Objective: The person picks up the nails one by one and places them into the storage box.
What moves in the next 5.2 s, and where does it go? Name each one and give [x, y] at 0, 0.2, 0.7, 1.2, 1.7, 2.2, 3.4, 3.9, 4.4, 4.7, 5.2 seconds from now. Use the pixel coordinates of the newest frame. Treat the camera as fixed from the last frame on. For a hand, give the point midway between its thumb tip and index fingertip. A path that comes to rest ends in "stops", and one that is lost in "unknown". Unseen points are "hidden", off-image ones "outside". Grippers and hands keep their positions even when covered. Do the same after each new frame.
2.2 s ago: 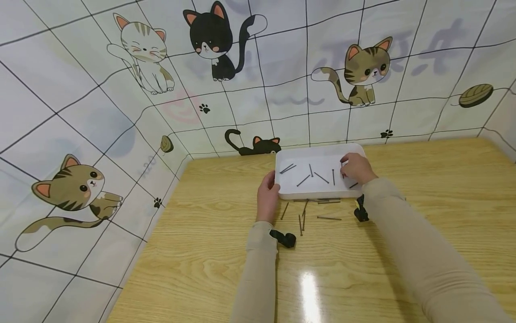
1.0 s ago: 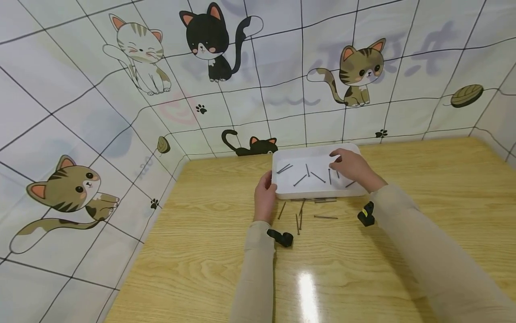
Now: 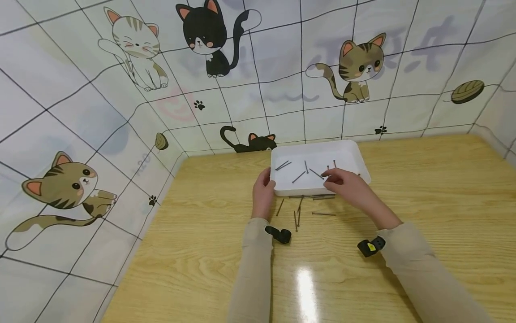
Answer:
dark metal nail: [323, 214] [323, 214] [323, 214] [323, 214] [323, 214] [321, 216] [321, 200] [311, 177] [299, 163] [303, 162] [303, 171]
right hand: [327, 180] [324, 183] [320, 196] [321, 204] [323, 215] [325, 218] [320, 200] [312, 176] [302, 160] [305, 160] [306, 166]

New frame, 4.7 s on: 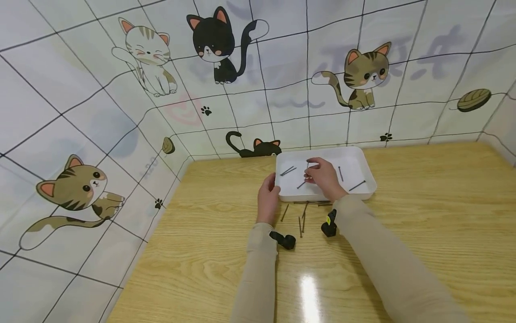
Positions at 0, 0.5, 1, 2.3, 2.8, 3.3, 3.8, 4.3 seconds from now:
dark metal nail: [308, 168] [308, 176] [308, 179] hidden [312, 182] stops
right hand: [310, 166] [311, 172] [310, 176] [303, 175] [309, 193] [319, 194] [319, 202] [322, 210]

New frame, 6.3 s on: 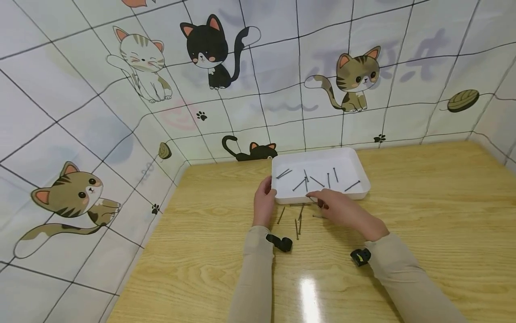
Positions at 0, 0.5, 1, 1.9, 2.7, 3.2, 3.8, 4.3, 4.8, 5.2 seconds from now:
dark metal nail: [315, 202] [317, 183] [318, 172] [321, 177] [321, 180] [322, 181] hidden hidden hidden [323, 182]
right hand: [318, 202] [319, 184] [321, 172] [324, 176] [324, 179] [324, 178] [321, 171] [316, 176] [316, 188] [316, 194]

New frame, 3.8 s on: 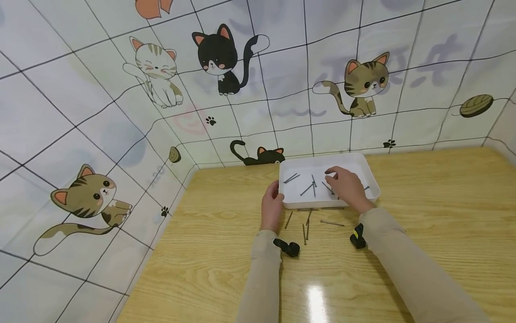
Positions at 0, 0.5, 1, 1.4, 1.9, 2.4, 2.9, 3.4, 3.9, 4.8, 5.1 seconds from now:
right hand: [329, 175] [324, 180] [324, 193] [324, 198] [330, 204] [333, 211] [332, 218] [332, 218] [335, 221] [335, 219] [330, 216]

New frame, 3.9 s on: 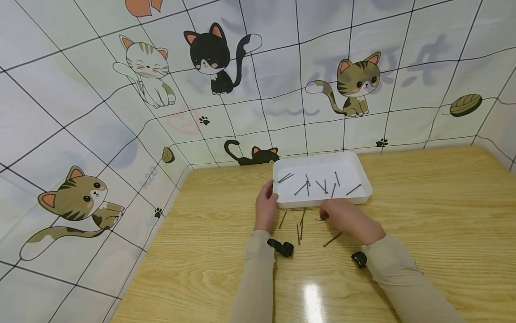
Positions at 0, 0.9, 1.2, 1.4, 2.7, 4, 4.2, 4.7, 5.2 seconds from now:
dark metal nail: [324, 214] [324, 214] [323, 212] [322, 211] [315, 196] [319, 176] [322, 177] [322, 180] [322, 183]
right hand: [328, 219] [329, 218] [324, 215] [322, 213] [317, 195] [321, 172] [325, 174] [324, 178] [324, 180]

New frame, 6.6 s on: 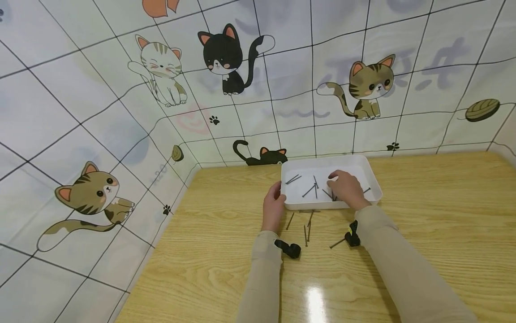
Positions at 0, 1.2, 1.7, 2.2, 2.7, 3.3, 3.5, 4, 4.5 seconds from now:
right hand: [332, 179] [331, 187] [330, 193] [323, 199] [314, 210] [311, 219] [313, 221] [318, 225] [321, 226]

